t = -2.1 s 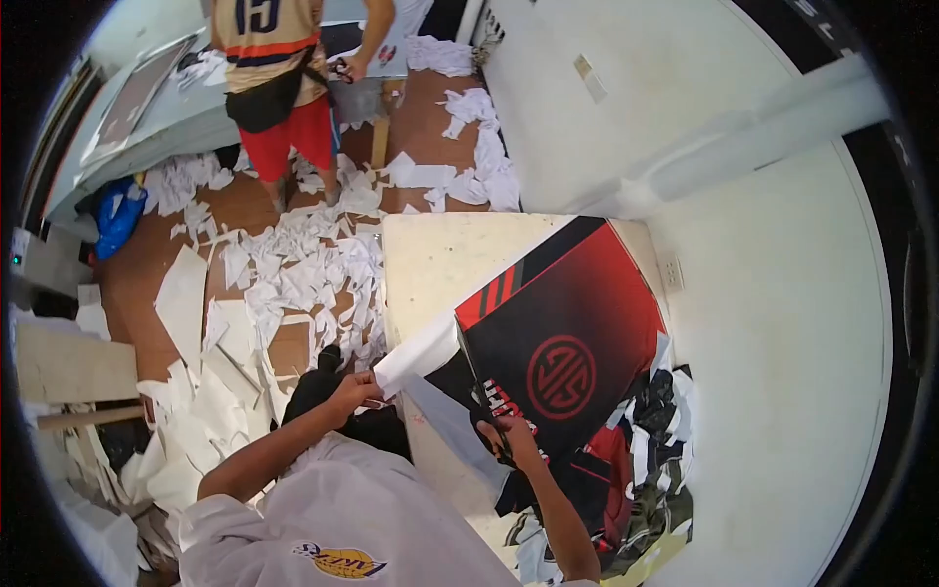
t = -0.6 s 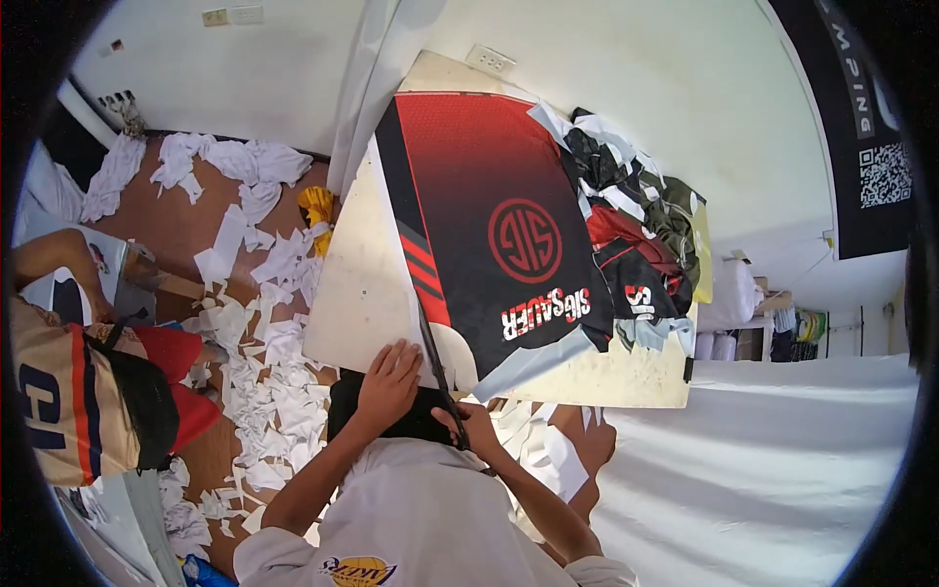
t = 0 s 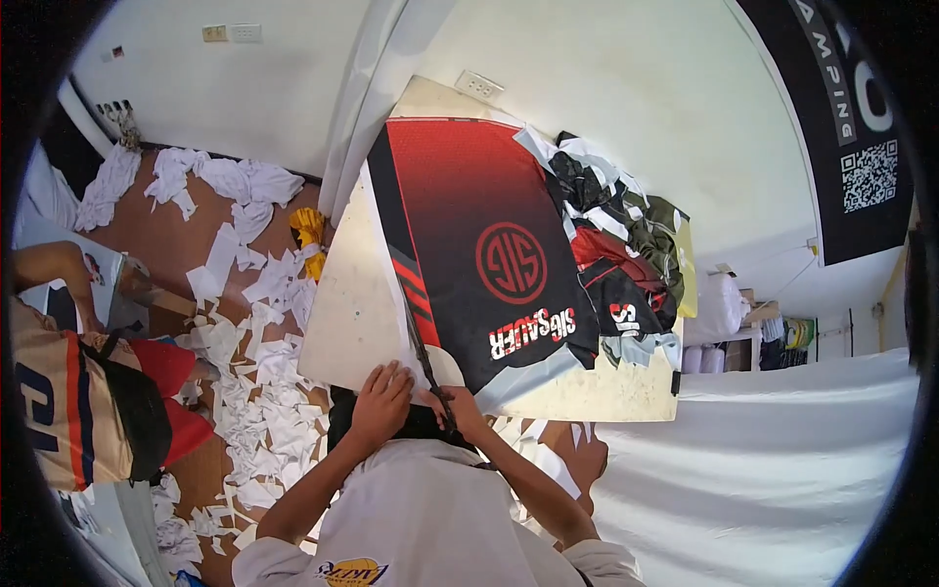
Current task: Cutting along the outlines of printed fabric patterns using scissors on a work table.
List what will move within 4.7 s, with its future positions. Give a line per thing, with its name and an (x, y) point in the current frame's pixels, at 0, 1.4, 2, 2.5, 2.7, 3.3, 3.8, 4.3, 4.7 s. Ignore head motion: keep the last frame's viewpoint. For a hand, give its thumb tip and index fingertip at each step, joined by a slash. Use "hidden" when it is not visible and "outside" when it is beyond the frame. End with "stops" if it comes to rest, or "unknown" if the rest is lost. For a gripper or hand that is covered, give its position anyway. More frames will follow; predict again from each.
large black tailor scissors: (431, 376) (548, 298) (541, 293) (479, 394) (447, 414) (430, 402) (417, 374) (420, 357) (418, 352)
red and black SIG Sauer fabric panel: (481, 247) (495, 326) (497, 288) (513, 280) (517, 290) (507, 292) stops
left hand: (404, 400)/(412, 379) (428, 264)/(433, 231) (431, 277)/(441, 248) (406, 347)/(420, 318) (400, 342)/(414, 316) (401, 343)/(408, 317) (402, 344)/(407, 320) stops
right hand: (422, 392)/(436, 409) (534, 331)/(553, 331) (527, 326)/(542, 327) (472, 411)/(468, 421) (438, 429)/(448, 448) (420, 407)/(424, 429) (399, 383)/(407, 402) (404, 367)/(417, 388) (403, 354)/(415, 382)

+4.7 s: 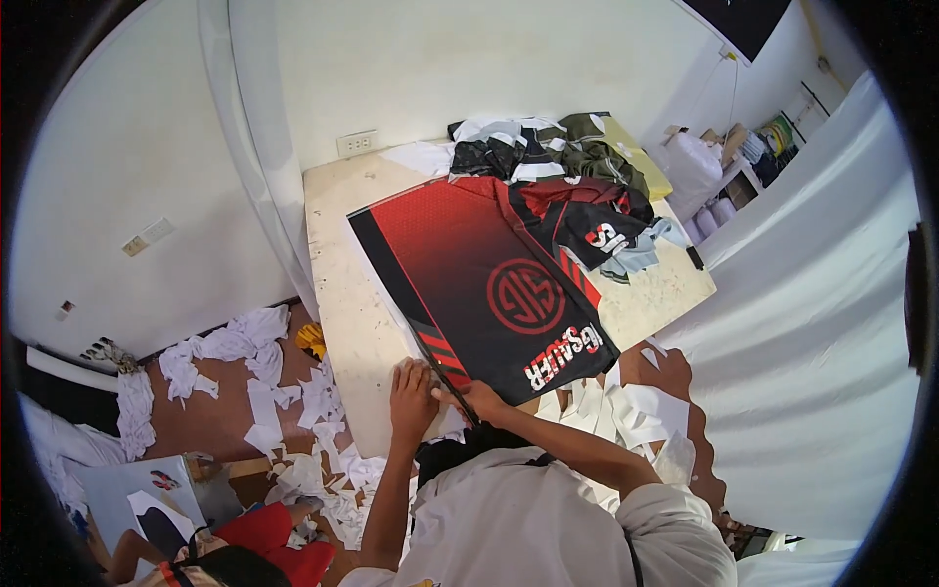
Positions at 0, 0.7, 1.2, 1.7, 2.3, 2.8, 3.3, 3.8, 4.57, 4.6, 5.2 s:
large black tailor scissors: (448, 384) (441, 366) (431, 349) (413, 324) (405, 303) (383, 275) (385, 259) (539, 306) (596, 326) (598, 327) (589, 294)
red and black SIG Sauer fabric panel: (481, 286) (482, 284) (478, 282) (477, 277) (465, 274) (474, 272) (485, 276) (479, 286) (609, 189) (621, 192) (589, 192)
left hand: (433, 388)/(428, 370) (432, 384)/(427, 368) (437, 385)/(431, 369) (439, 386)/(432, 372) (445, 389)/(439, 378) (442, 390)/(436, 380) (435, 388)/(430, 384) (395, 346)/(348, 342) (599, 181)/(607, 168) (600, 178)/(608, 165) (485, 149)/(473, 147)
right hand: (436, 394)/(461, 409) (422, 368)/(443, 388) (411, 351)/(436, 366) (392, 327)/(420, 344) (386, 301)/(409, 320) (366, 277)/(392, 298) (374, 271)/(396, 284) (535, 336)/(551, 349) (583, 345)/(583, 359) (584, 345)/(584, 358) (567, 316)/(571, 319)

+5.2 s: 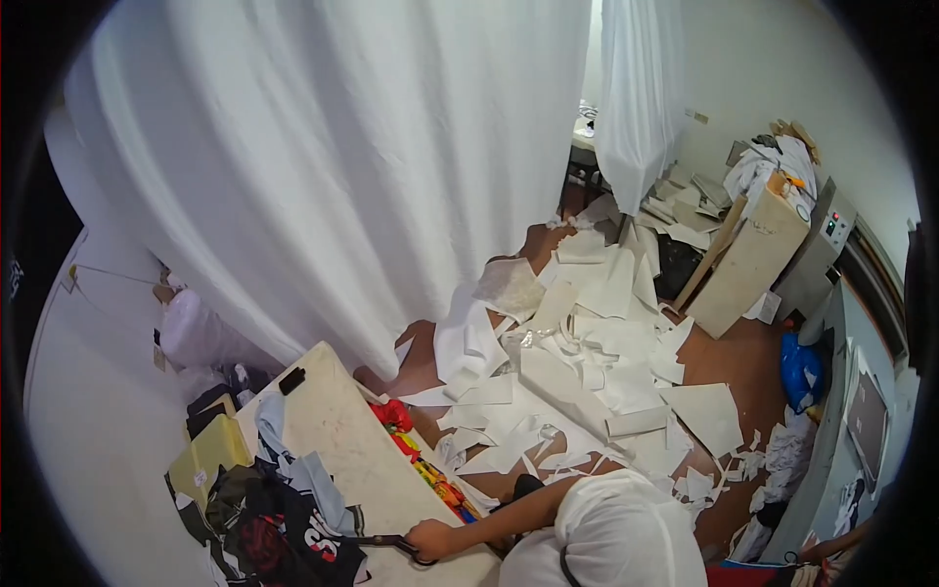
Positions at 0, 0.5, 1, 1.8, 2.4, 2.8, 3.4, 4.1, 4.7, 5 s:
right hand: (420, 556)/(419, 547) (414, 570)/(411, 562) outside outside outside outside outside outside outside outside

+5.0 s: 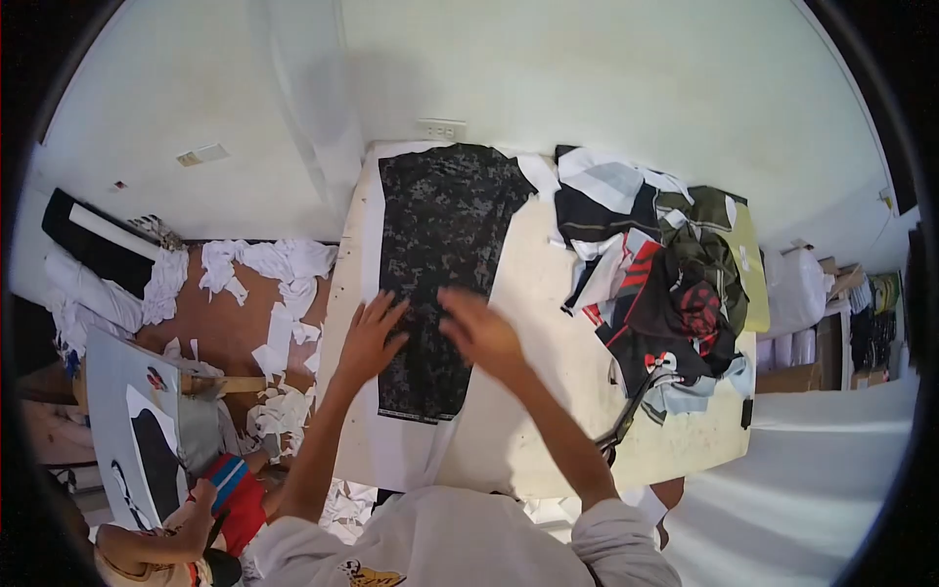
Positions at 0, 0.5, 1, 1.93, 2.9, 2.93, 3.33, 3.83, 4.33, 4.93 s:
dark camouflage sleeve fabric: (440, 271) (434, 290) (427, 299) (415, 287) stops
left hand: (403, 337)/(404, 301) (392, 398)/(383, 349) (437, 463)/(435, 431) (357, 391)/(350, 393) (362, 382)/(356, 389) stops
right hand: (445, 326)/(443, 294) (499, 446)/(499, 432) (463, 385)/(466, 360) (340, 325)/(351, 292) (352, 320)/(358, 291) (351, 320)/(357, 291) unknown

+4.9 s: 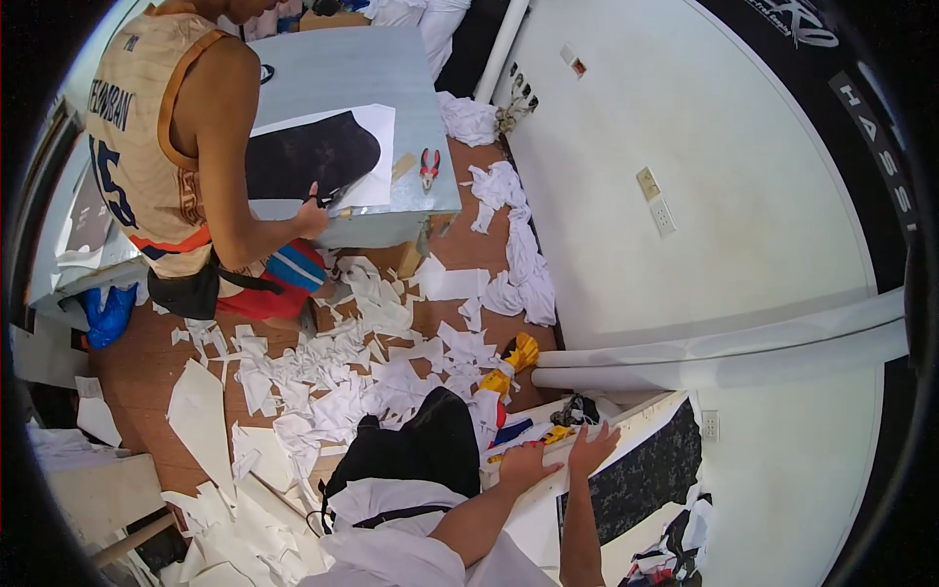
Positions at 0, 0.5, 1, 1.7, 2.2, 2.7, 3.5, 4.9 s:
left hand: (561, 466)/(535, 451) (560, 466)/(534, 451) (558, 466)/(533, 450) (558, 466)/(532, 451) (558, 467)/(533, 449) (553, 466)/(526, 451) (551, 468)/(524, 450) (518, 469)/(494, 457)

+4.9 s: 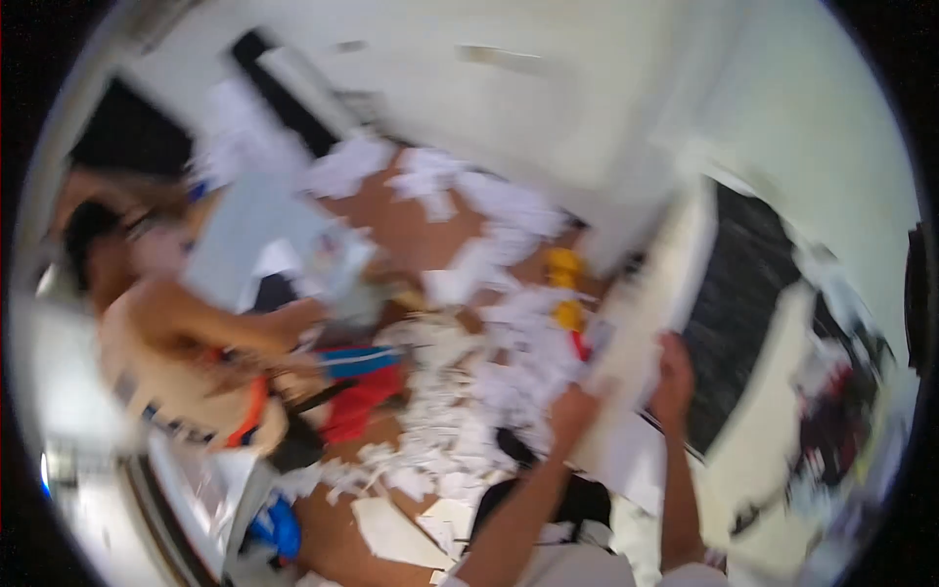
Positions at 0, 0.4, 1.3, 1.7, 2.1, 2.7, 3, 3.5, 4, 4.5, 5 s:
large black tailor scissors: (756, 511) (756, 511) (737, 502) (723, 499) (719, 482) (717, 473) (715, 471) (706, 469) (698, 462) (683, 456) (680, 462)
dark camouflage sleeve fabric: (734, 308) (734, 308) (734, 308) (734, 308) (717, 333) (713, 341) stops
left hand: (595, 390)/(571, 395) (569, 369)/(557, 360) (673, 485)/(674, 462) (673, 485)/(673, 463) (676, 487)/(678, 463) (680, 489)/(677, 468) (679, 486)/(677, 467) (680, 485)/(678, 470) (681, 481)/(679, 468) (681, 481)/(678, 470) (621, 489)/(618, 485)
right hand: (653, 355)/(660, 337) (720, 505)/(742, 495) (722, 539)/(736, 520) (714, 532)/(722, 519) (723, 507)/(734, 502) (724, 497)/(737, 492) (719, 491)/(734, 488) (707, 483)/(726, 480) (696, 468)/(711, 470) (679, 456)/(695, 459) (685, 480)/(705, 469)

